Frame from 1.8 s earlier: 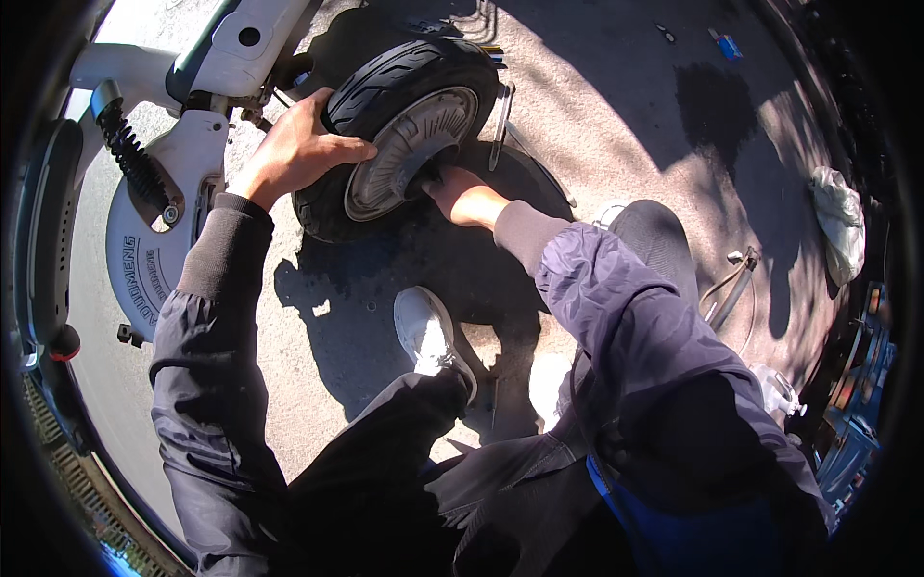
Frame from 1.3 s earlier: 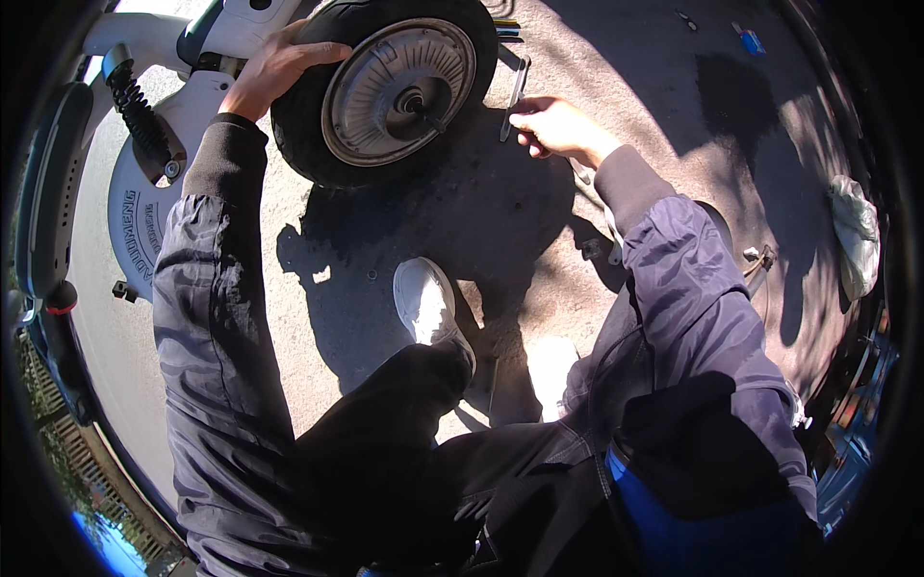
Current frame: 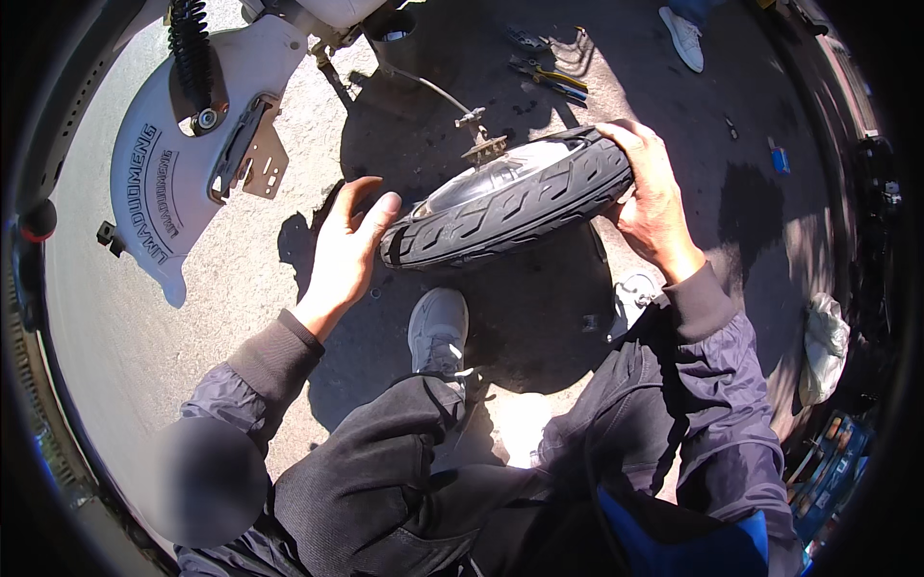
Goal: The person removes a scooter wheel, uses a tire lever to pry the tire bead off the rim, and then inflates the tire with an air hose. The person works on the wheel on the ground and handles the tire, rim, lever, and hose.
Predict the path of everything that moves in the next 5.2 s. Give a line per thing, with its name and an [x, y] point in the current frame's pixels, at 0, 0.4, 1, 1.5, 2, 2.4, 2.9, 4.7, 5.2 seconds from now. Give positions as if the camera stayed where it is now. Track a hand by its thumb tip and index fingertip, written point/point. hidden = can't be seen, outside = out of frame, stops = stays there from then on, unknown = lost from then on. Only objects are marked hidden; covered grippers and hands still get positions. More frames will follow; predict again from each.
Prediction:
scooter wheel with black tire and silver hub motor: [505, 195] [501, 229] [480, 203] [460, 189] [458, 191] [454, 190] [451, 193] [457, 193] [458, 192]
left hand: [397, 201]/[385, 185] [403, 242]/[428, 248] [389, 214]/[389, 201] [369, 177]/[368, 177] [374, 207]/[373, 200] [376, 218]/[379, 211] [371, 226]/[375, 220] [381, 241]/[376, 224] [377, 234]/[375, 222]
right hand: [590, 193]/[600, 128] [603, 229]/[625, 147] [592, 174]/[575, 175] [557, 187]/[547, 189] [544, 200]/[541, 207] [556, 147]/[536, 159] [540, 148]/[522, 156] [503, 106]/[499, 122] [506, 112]/[519, 129]

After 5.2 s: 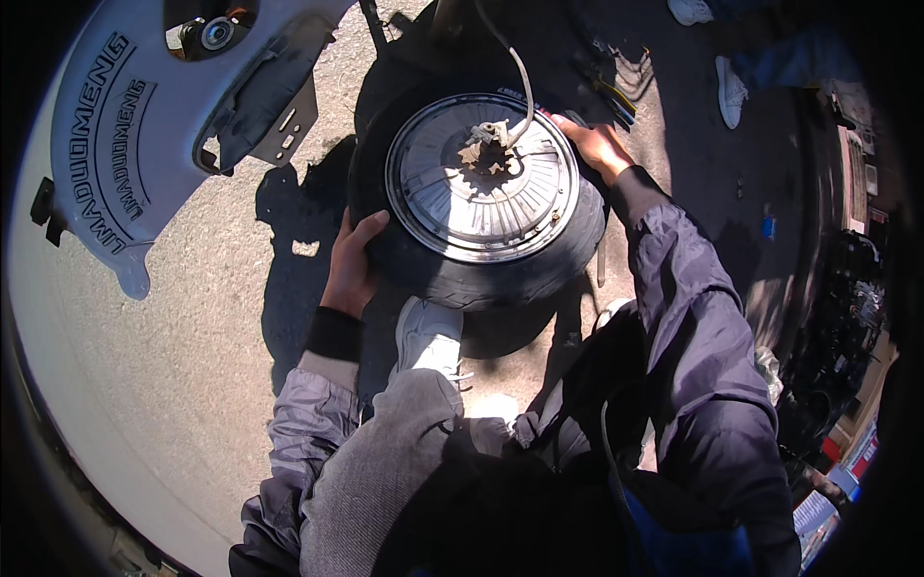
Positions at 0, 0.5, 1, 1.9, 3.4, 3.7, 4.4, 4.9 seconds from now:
left hand: [385, 218]/[378, 196] [386, 236]/[388, 219] [386, 231]/[394, 219] [404, 220]/[403, 209] [409, 230]/[418, 230] [418, 233]/[425, 228] [439, 238]/[448, 233] [431, 239]/[440, 234]
right hand: [554, 116]/[555, 133] [544, 86]/[542, 107] [529, 101]/[542, 107] [568, 171]/[554, 177] [535, 234]/[549, 234] [540, 233]/[553, 236] [545, 230]/[560, 232] [550, 233]/[564, 233]

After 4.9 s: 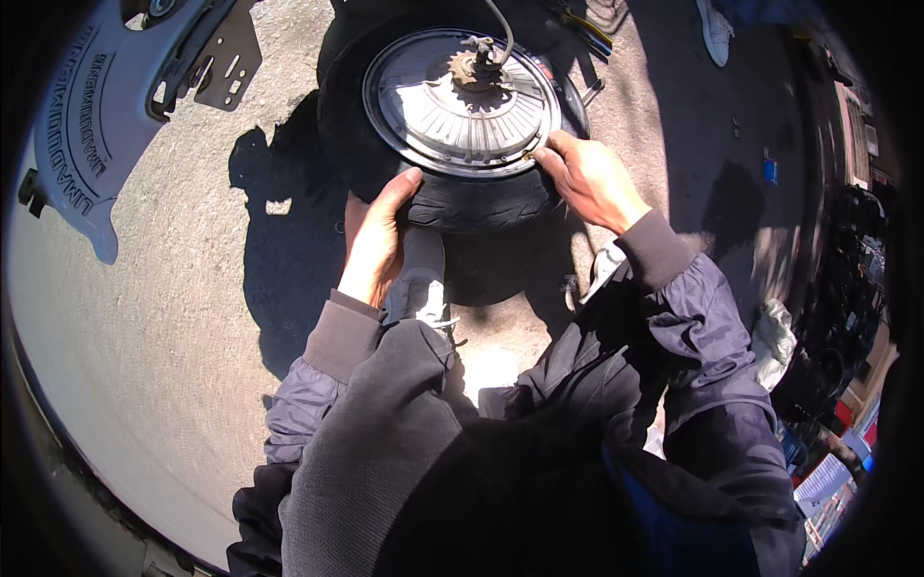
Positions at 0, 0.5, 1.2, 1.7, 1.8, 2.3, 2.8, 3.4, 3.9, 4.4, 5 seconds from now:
left hand: [408, 173]/[419, 170] [415, 184]/[425, 188] outside outside/[313, 472] unknown
right hand: [540, 156]/[555, 156] [578, 173]/[586, 171] [543, 213]/[568, 175] [839, 354]/[821, 353] [851, 384]/[842, 397] [784, 438]/[785, 442] unknown

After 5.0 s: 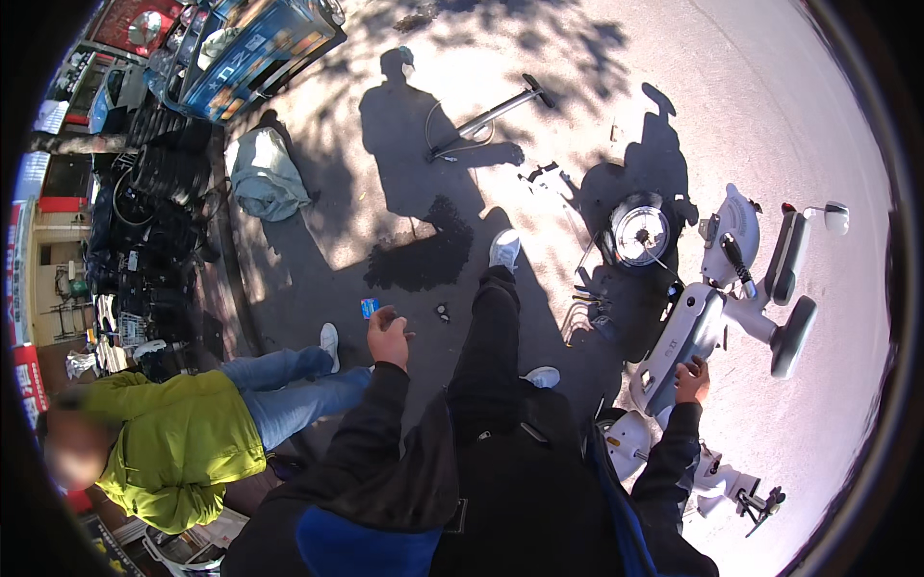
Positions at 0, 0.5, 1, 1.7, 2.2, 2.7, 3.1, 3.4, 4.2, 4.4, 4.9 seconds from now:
black hand air pump: [488, 118] [488, 118] [474, 124] [458, 61] [495, 72] [499, 78] [500, 72] [504, 81] [505, 94] stops
yellowish air hose with white nozzle: [455, 144] [455, 144] [455, 144] [541, 117] [625, 237] [602, 254] [579, 237] [568, 237] stops
left hand: [402, 317]/[393, 306] [463, 169]/[452, 167] [470, 143]/[464, 136] [440, 129]/[437, 127] [497, 71]/[493, 68] [503, 62]/[500, 64] [509, 63]/[505, 65] [514, 73]/[507, 77] [513, 85]/[505, 89] stops
right hand: [681, 365]/[692, 356] [583, 258]/[586, 260] [490, 160]/[488, 167] [607, 99]/[597, 100] [752, 265]/[743, 253] [690, 303]/[684, 298] [637, 261]/[636, 258] [631, 260]/[627, 258] [630, 255]/[625, 254] [631, 258]/[623, 258] [634, 259]/[624, 262]

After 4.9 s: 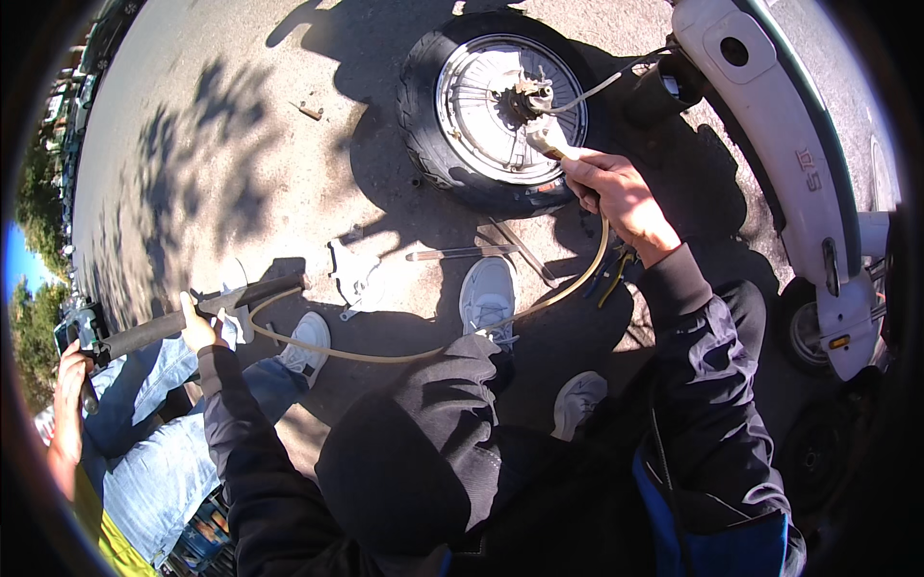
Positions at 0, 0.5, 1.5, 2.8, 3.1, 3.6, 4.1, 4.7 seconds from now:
yellowish air hose with white nozzle: [445, 349] [539, 302] [530, 314] [479, 318] [485, 320] [485, 310] stops
left hand: [183, 292]/[194, 296] [306, 236]/[306, 219] [525, 186]/[531, 160] [435, 142]/[435, 134] [433, 141]/[439, 133] [427, 171]/[442, 151] [440, 142]/[436, 114] [456, 126]/[453, 125]
right hand: [565, 157]/[565, 185] [530, 178]/[519, 184] [552, 204]/[529, 213] [479, 133]/[481, 124] [486, 146]/[494, 136] [456, 139]/[462, 130] [505, 165]/[505, 142] [510, 133]/[507, 154]

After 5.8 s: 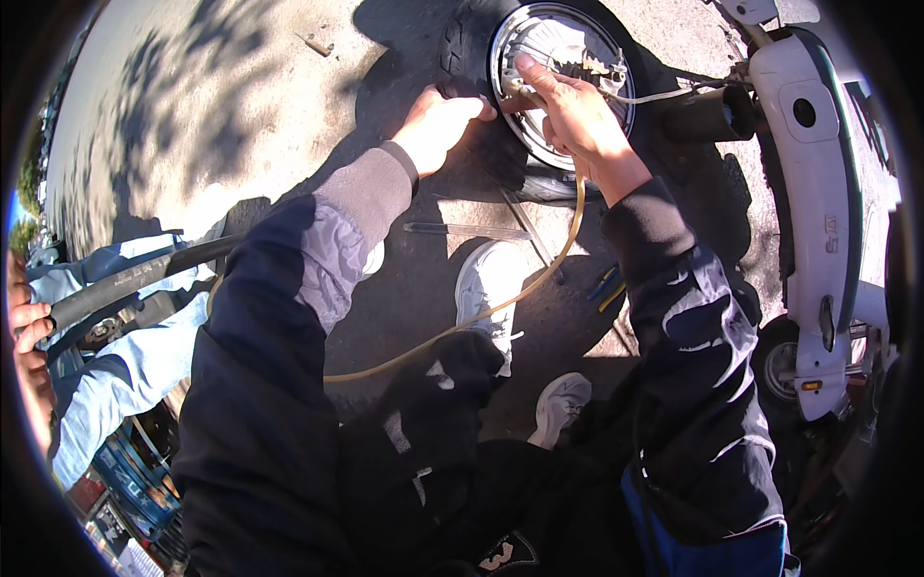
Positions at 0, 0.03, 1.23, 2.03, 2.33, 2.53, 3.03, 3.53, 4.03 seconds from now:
yellowish air hose with white nozzle: [491, 310] [491, 310] [485, 312] [485, 310] [471, 300] [465, 295] [456, 301] [451, 328] [452, 324]
left hand: [483, 101]/[493, 105] [484, 101]/[493, 106] [477, 104]/[482, 107] [483, 104]/[489, 111] [482, 98]/[493, 98] [474, 92]/[483, 92] [472, 102]/[473, 101] [442, 87]/[455, 91] [445, 89]/[458, 94]
right hand: [522, 61]/[514, 93] [521, 61]/[514, 92] [505, 78]/[504, 111] [518, 99]/[506, 113] [505, 101]/[503, 114] [519, 81]/[515, 94] [492, 114]/[498, 119] [477, 125]/[487, 124] [485, 121]/[493, 119]

